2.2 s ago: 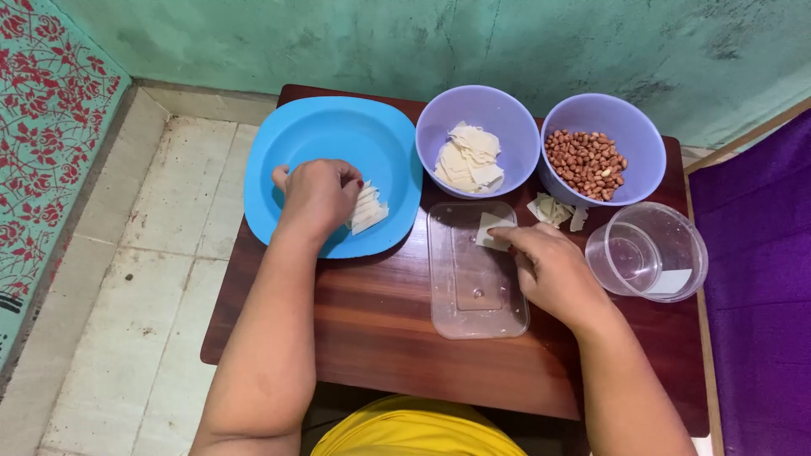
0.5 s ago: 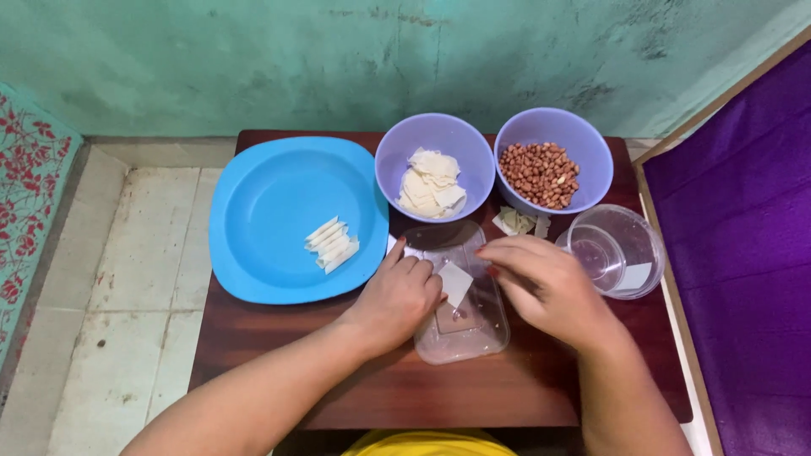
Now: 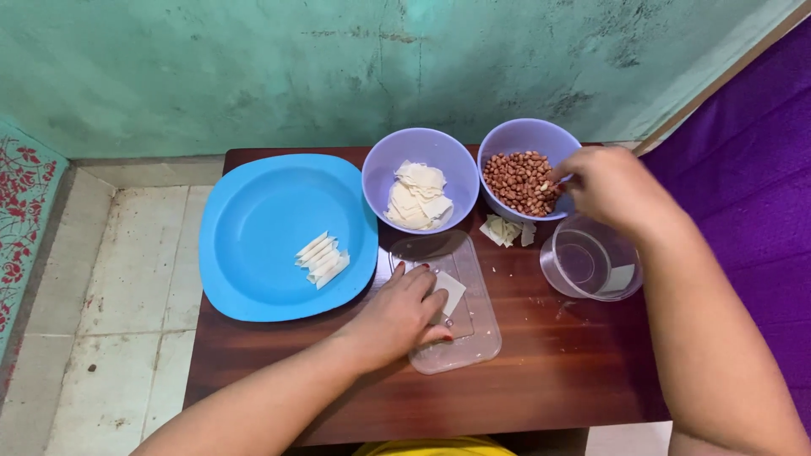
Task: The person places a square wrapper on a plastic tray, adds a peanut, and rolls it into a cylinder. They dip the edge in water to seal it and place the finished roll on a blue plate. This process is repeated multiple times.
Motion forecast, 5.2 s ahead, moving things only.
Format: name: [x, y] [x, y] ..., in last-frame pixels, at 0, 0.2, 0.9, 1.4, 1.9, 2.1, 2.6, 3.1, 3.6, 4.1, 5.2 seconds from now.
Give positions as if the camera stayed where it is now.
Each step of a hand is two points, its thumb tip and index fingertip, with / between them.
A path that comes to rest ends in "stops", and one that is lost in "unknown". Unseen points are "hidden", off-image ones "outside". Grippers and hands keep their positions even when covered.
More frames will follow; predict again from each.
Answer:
reddish-brown peanut: hidden hidden hidden hidden [517, 215] [459, 284] [451, 298] hidden hidden hidden hidden
left hand: [451, 336]/[441, 297] [452, 333]/[448, 290] [452, 328]/[447, 316] [449, 317]/[452, 300] [448, 315]/[445, 299] [448, 309]/[442, 294] [446, 316]/[443, 295] [448, 318]/[444, 300] [445, 302]/[443, 295] [445, 307]/[442, 295] [444, 300]/[441, 295]
right hand: [583, 194]/[556, 174] [526, 207]/[518, 174] [548, 172]/[536, 164] [524, 186]/[514, 179] [532, 225]/[516, 215] [477, 293]/[464, 287] [459, 302]/[451, 297] stops

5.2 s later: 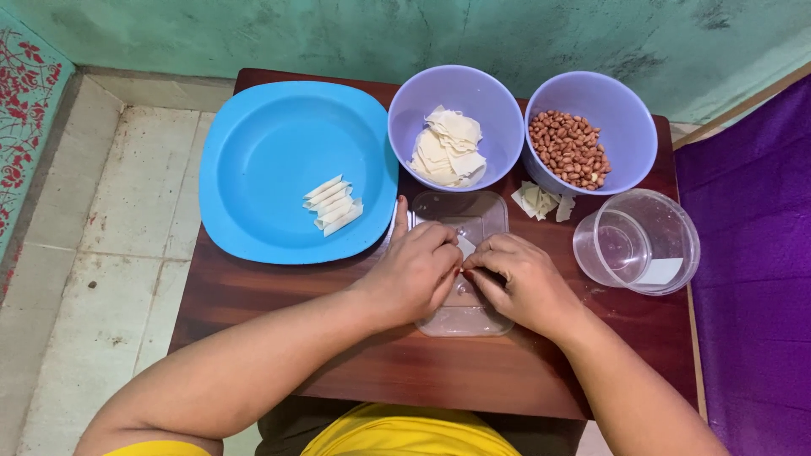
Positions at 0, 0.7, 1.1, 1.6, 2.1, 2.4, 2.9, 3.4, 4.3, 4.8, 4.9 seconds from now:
right hand: [473, 274]/[470, 268] [473, 276]/[469, 270] [473, 269]/[470, 266] [475, 267]/[467, 266] [487, 268]/[470, 259] [474, 275]/[473, 267] [472, 271]/[470, 260] [473, 269]/[470, 261] [477, 267]/[471, 259] [652, 206]/[636, 214] [641, 218]/[624, 219]

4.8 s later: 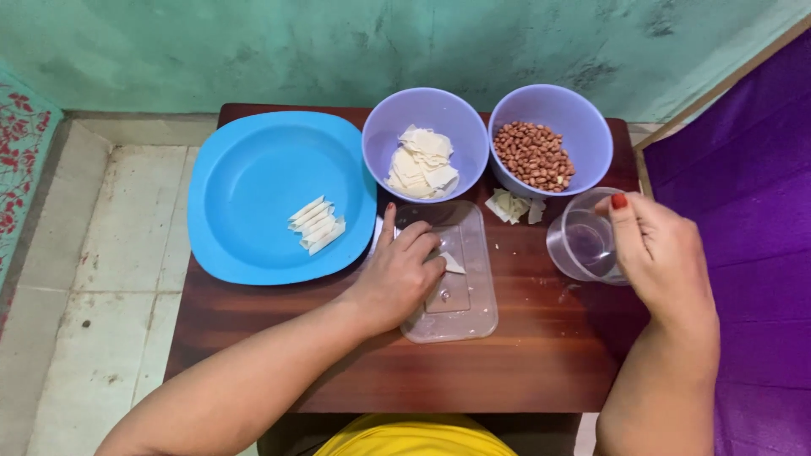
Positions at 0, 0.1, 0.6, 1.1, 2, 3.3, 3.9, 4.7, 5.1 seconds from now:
right hand: [612, 204]/[601, 213] [606, 216]/[593, 219] [605, 204]/[593, 219] [498, 260]/[473, 262] [556, 224]/[558, 208] [514, 279]/[459, 270] [468, 280]/[456, 267] [463, 277]/[449, 250] [461, 276]/[448, 245]

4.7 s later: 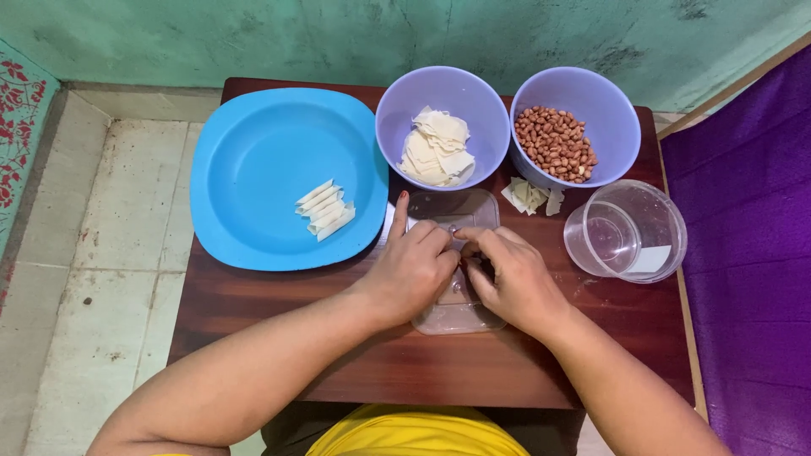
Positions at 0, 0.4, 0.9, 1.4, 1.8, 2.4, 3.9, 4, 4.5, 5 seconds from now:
square white pastry wrapper: hidden hidden hidden hidden [480, 246] [493, 273] [483, 260] [482, 261] [484, 261] [479, 255]
left hand: [453, 254]/[451, 253] [453, 255]/[448, 253] [450, 252]/[448, 250] [454, 250]/[451, 247] [458, 248]/[457, 245] [467, 275]/[463, 289] [467, 265]/[477, 239] [467, 265]/[480, 244] [468, 265]/[476, 251] [463, 264]/[468, 247]
right hand: [474, 266]/[461, 237] [472, 264]/[460, 232] [473, 261]/[459, 228] [475, 252]/[460, 225] [510, 230]/[515, 260] [463, 280]/[488, 271] [468, 267]/[468, 256] [468, 270]/[467, 259] [473, 282]/[470, 256] [475, 279]/[474, 248]

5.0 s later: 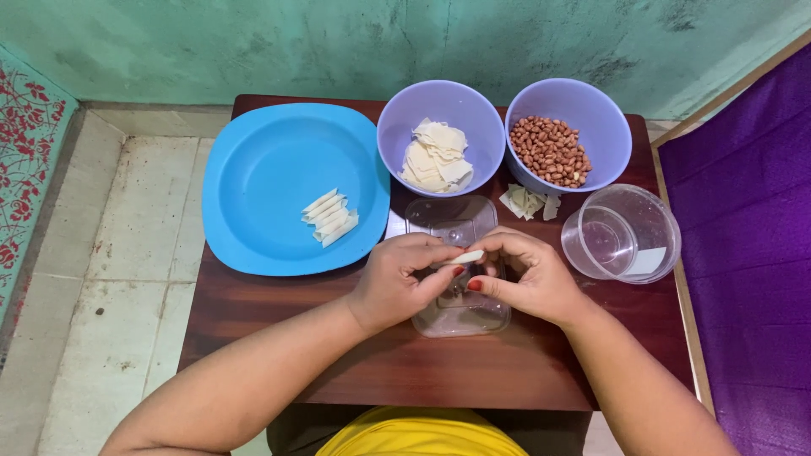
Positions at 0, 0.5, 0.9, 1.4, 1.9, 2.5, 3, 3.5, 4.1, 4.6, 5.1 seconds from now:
square white pastry wrapper: [466, 257] [468, 257] [434, 219] [309, 192] [314, 199] stops
square white pastry wrapper: hidden hidden hidden hidden hidden hidden hidden hidden [449, 140] [447, 129] [482, 236]
square white pastry wrapper: hidden hidden hidden hidden hidden hidden hidden hidden [456, 122] [445, 116] [483, 217]
left hand: [456, 270]/[460, 253] [459, 267]/[463, 254] [426, 230]/[432, 218] [302, 200]/[309, 197] [302, 198]/[316, 195] [299, 192]/[309, 186] [428, 175]/[429, 173] [437, 186]/[451, 173] [446, 134]/[443, 131] [428, 122]/[435, 126] [456, 223]/[469, 222]
right hand: [469, 284]/[468, 255] [470, 279]/[470, 255] [471, 274]/[471, 257] [468, 274]/[468, 262] [466, 275]/[467, 266] [471, 268]/[468, 269] [468, 272]/[471, 282] [470, 275]/[476, 285] [474, 274]/[478, 285] [481, 271]/[481, 278] [496, 246]/[490, 251]

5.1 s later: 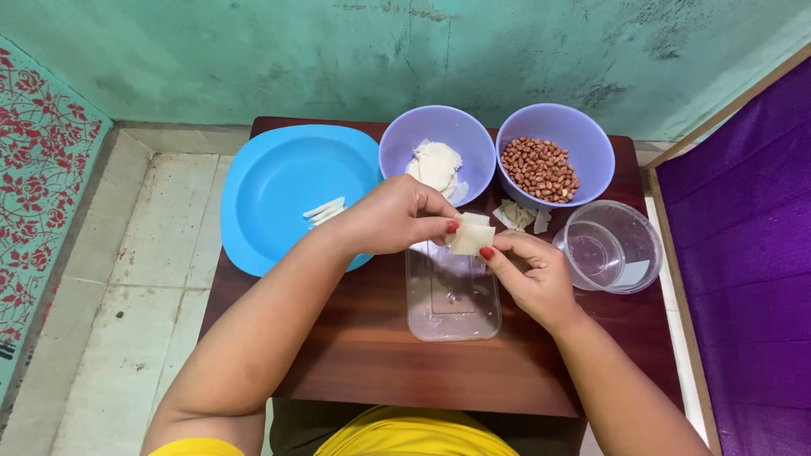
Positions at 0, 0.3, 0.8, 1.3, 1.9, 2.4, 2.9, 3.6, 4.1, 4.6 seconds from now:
square white pastry wrapper: [473, 239] [473, 230] [457, 283] [451, 287] [445, 282] [445, 273] [440, 266] [441, 257] [443, 257] [439, 262]
square white pastry wrapper: [473, 222] [426, 165] stops
left hand: [448, 227]/[461, 226] [418, 168]/[428, 140] [437, 289]/[446, 276] [443, 301]/[443, 282] [440, 295]/[439, 280] [438, 294]/[437, 277] stops
right hand: [485, 249]/[480, 254] [487, 247]/[484, 245] [477, 267]/[467, 264] [486, 278]/[458, 283] [486, 270]/[459, 270] [478, 271]/[454, 263] [486, 274]/[450, 265] [487, 276]/[448, 261] [496, 279]/[451, 271] [500, 274]/[457, 258]

